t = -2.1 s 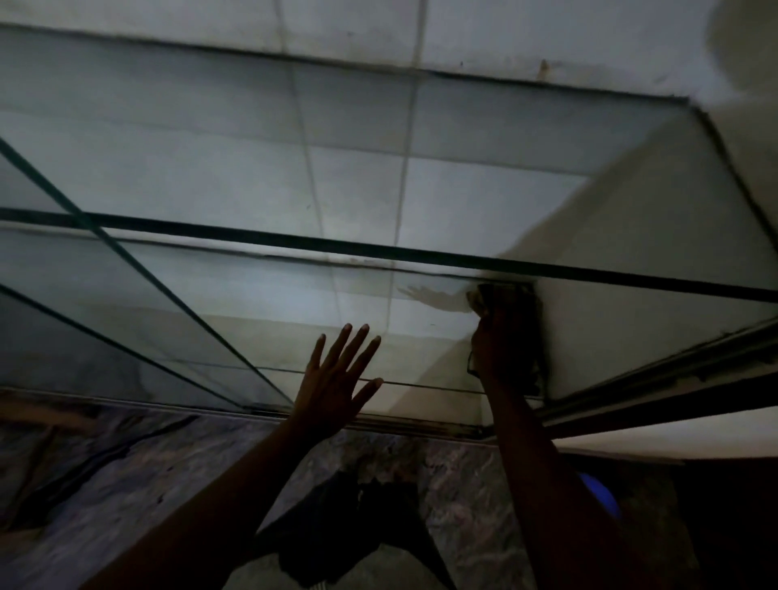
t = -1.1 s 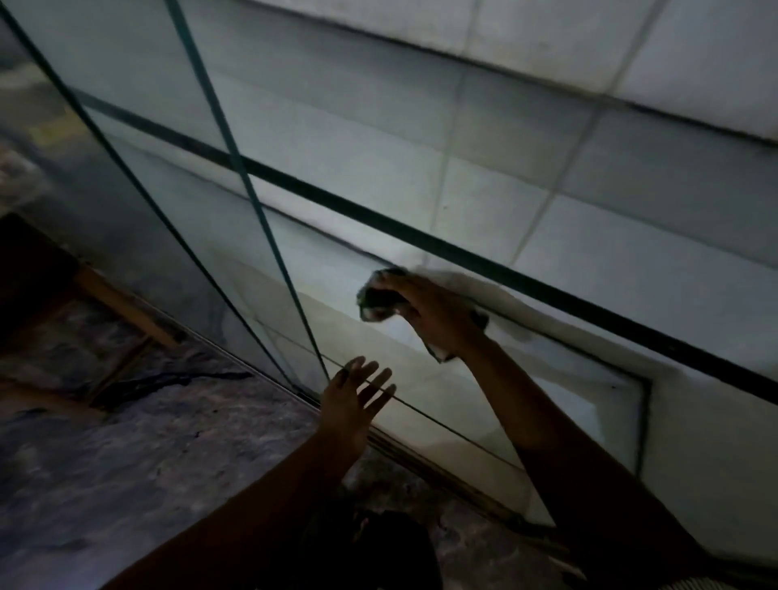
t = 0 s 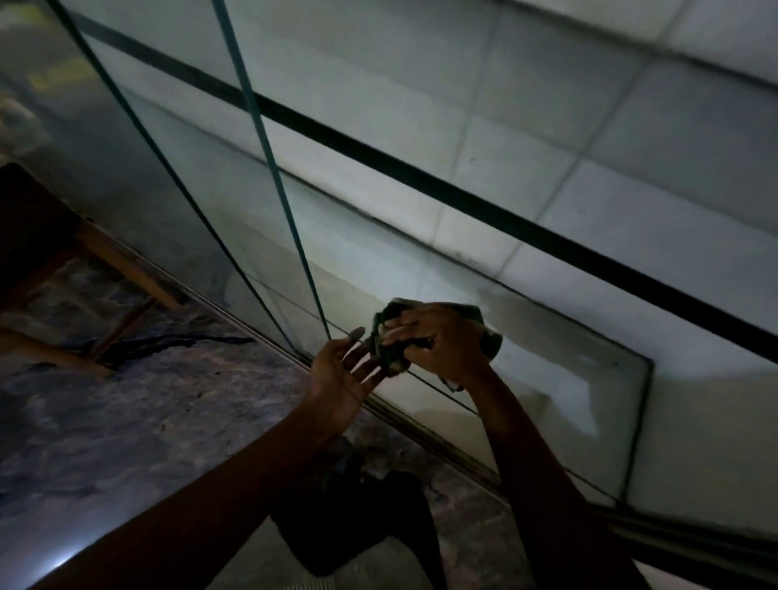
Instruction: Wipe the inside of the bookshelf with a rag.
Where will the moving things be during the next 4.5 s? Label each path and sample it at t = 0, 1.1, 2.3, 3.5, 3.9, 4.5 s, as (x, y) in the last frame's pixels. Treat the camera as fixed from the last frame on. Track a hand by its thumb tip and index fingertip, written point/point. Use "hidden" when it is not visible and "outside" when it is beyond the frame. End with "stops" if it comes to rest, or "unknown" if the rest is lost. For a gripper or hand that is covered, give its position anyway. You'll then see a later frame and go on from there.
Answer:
green and white striped rag: (425, 335) (454, 434) (359, 467) (345, 549) (296, 557) outside
brown wooden stool: hidden hidden hidden (341, 520) (309, 533) outside
left hand: (357, 342)/(373, 333) (383, 347)/(398, 344) (294, 450)/(297, 429) (302, 498)/(296, 495) (267, 532)/(269, 531) outside
right hand: (405, 350)/(391, 341) (443, 433)/(436, 395) (334, 450)/(334, 426) (336, 526)/(346, 510) (283, 535)/(289, 516) outside

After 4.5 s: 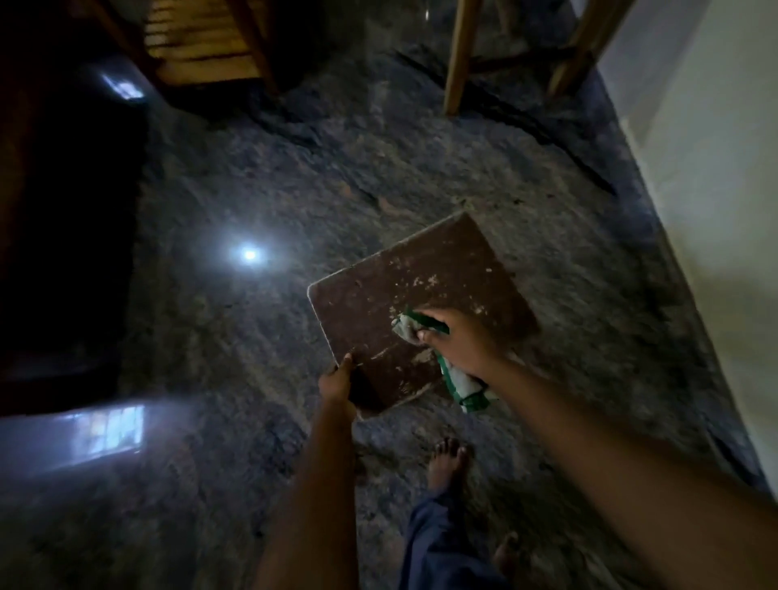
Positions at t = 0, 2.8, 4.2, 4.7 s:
green and white striped rag: (442, 359) outside hidden hidden
left hand: (354, 356)/(356, 363) outside unknown

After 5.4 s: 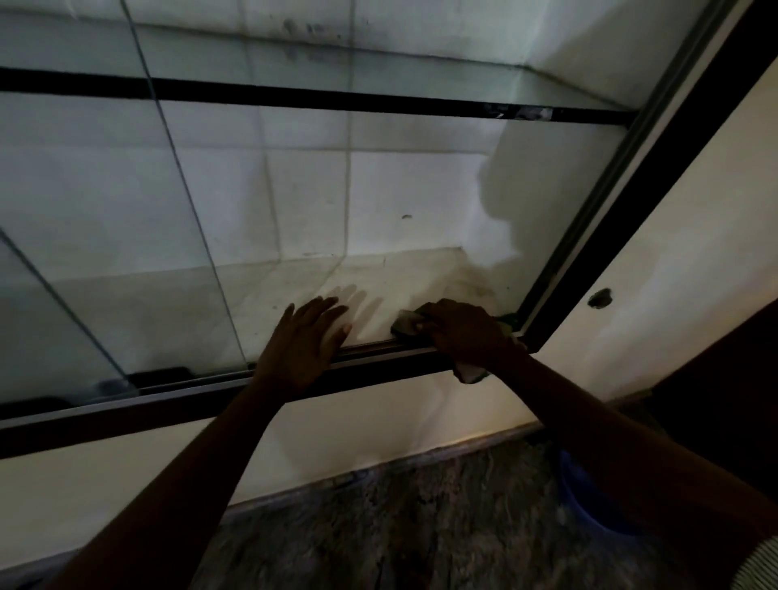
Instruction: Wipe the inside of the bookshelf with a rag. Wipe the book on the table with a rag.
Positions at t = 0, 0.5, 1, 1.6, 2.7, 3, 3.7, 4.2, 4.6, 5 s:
green and white striped rag: (447, 338) (327, 355) (291, 446) outside hidden hidden hidden hidden hidden hidden
left hand: (351, 329)/(343, 304) (228, 424)/(220, 391) outside unknown
right hand: (418, 319)/(412, 304) (285, 368)/(275, 339) (249, 489)/(219, 458) outside outside outside unknown

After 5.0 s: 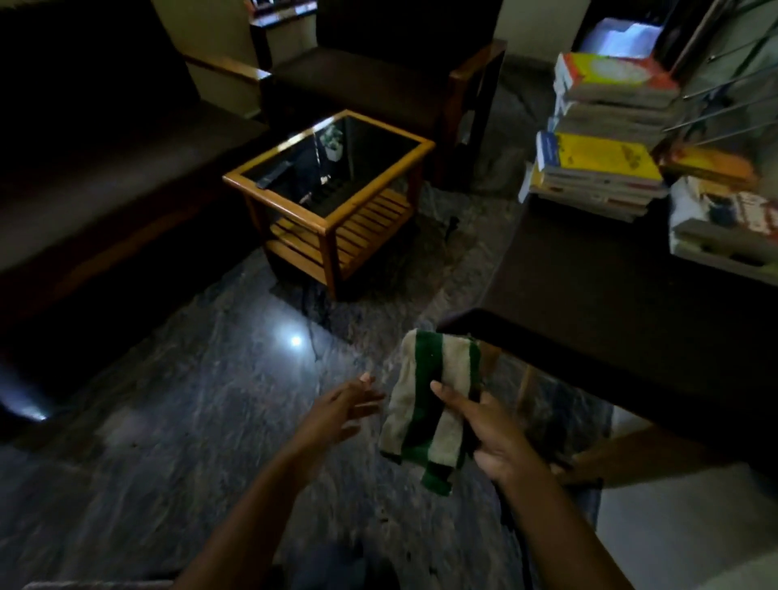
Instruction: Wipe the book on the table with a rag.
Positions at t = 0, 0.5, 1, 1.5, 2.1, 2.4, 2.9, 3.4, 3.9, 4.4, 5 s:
green and white striped rag: (430, 404) (351, 230) (394, 163) (470, 144) (511, 155) (504, 160) (559, 153) (587, 180) (602, 163) (642, 242) (591, 241)
yellow Code of Civil Procedure book: (598, 158) (598, 158) (598, 158) (598, 158) (598, 158) (598, 158) (598, 158) (586, 169) (590, 136) (563, 245) (559, 249)
left hand: (369, 374)/(382, 380) (331, 206)/(339, 209) (384, 140)/(398, 146) (464, 123)/(470, 126) (536, 130)/(534, 139) (531, 137)/(533, 147) (593, 120)/(591, 133) (580, 150)/(582, 151) (590, 116)/(599, 121) (570, 224)/(575, 232) (576, 204)/(571, 236)
right hand: (431, 390)/(428, 377) (359, 215)/(359, 220) (402, 140)/(400, 156) (477, 123)/(487, 133) (536, 131)/(545, 150) (535, 135)/(544, 149) (577, 135)/(592, 138) (606, 154)/(618, 169) (614, 147)/(628, 149) (633, 228)/(654, 234) (569, 222)/(596, 220)

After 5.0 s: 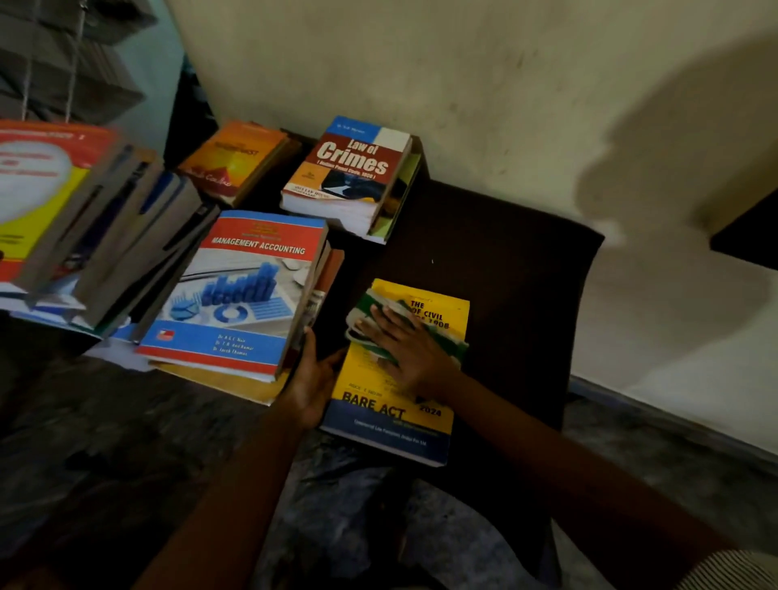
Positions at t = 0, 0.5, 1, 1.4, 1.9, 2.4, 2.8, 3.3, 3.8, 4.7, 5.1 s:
green and white striped rag: (401, 331) (389, 417) (535, 366) (528, 355) (459, 318) (380, 420) (489, 361) (606, 301) (591, 339) (348, 325) (358, 289)
yellow Code of Civil Procedure book: (399, 371) (407, 364) (422, 285) (434, 366) (439, 377) (439, 377) (432, 385) (496, 293) (480, 365) stops
red and blue Management Accounting book: (238, 292) (238, 292) (238, 292) (238, 292) (238, 292) (238, 292) (238, 292) (238, 292) (238, 292) (244, 289) (257, 337)
left hand: (314, 330)/(364, 346) (341, 336)/(373, 349) (391, 319)/(390, 265) (462, 412)/(456, 364) (361, 448)/(379, 421) (320, 497)/(361, 450) (393, 414)/(396, 421) (483, 315)/(471, 290) (465, 431)/(494, 390) (215, 323)/(180, 359) (233, 370)/(210, 354)
right hand: (370, 353)/(361, 314) (416, 433)/(364, 396) (542, 363)/(534, 308) (526, 343)/(504, 303) (424, 343)/(425, 297) (377, 455)/(348, 433) (488, 344)/(467, 313) (621, 273)/(605, 239) (601, 322)/(585, 289) (342, 307)/(332, 280) (359, 272)/(354, 239)

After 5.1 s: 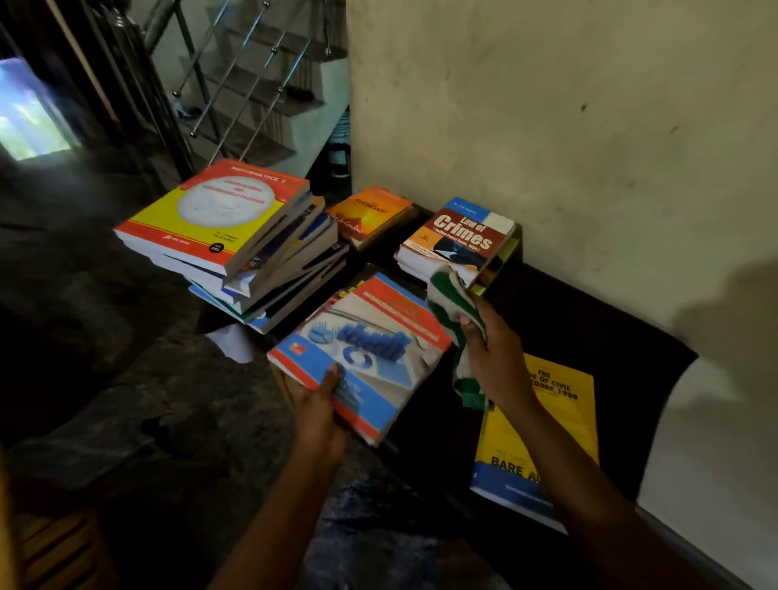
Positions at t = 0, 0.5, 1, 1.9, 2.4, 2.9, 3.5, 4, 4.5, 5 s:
green and white striped rag: (459, 335) (442, 383) (403, 487) (516, 390) (458, 373) (441, 473) (677, 407) (622, 440) (496, 377) (426, 337)
red and blue Management Accounting book: (362, 353) (444, 443) (456, 440) (436, 418) (434, 426) (446, 415) (569, 342) (531, 426) (537, 427) (537, 427)
left hand: (345, 372)/(331, 354) (348, 447)/(390, 432) (360, 471)/(395, 441) (443, 491)/(458, 457) (356, 461)/(371, 452) (380, 458)/(398, 449) (550, 382)/(582, 361) (547, 497)/(570, 480) (338, 374)/(325, 375) (340, 332)/(294, 342)
right hand: (466, 321)/(466, 294) (426, 394)/(419, 370) (411, 480)/(390, 452) (517, 383)/(505, 355) (436, 400)/(416, 372) (442, 467)/(420, 428) (681, 387)/(673, 346) (624, 428)/(612, 390) (496, 368)/(485, 336) (423, 326)/(414, 296)

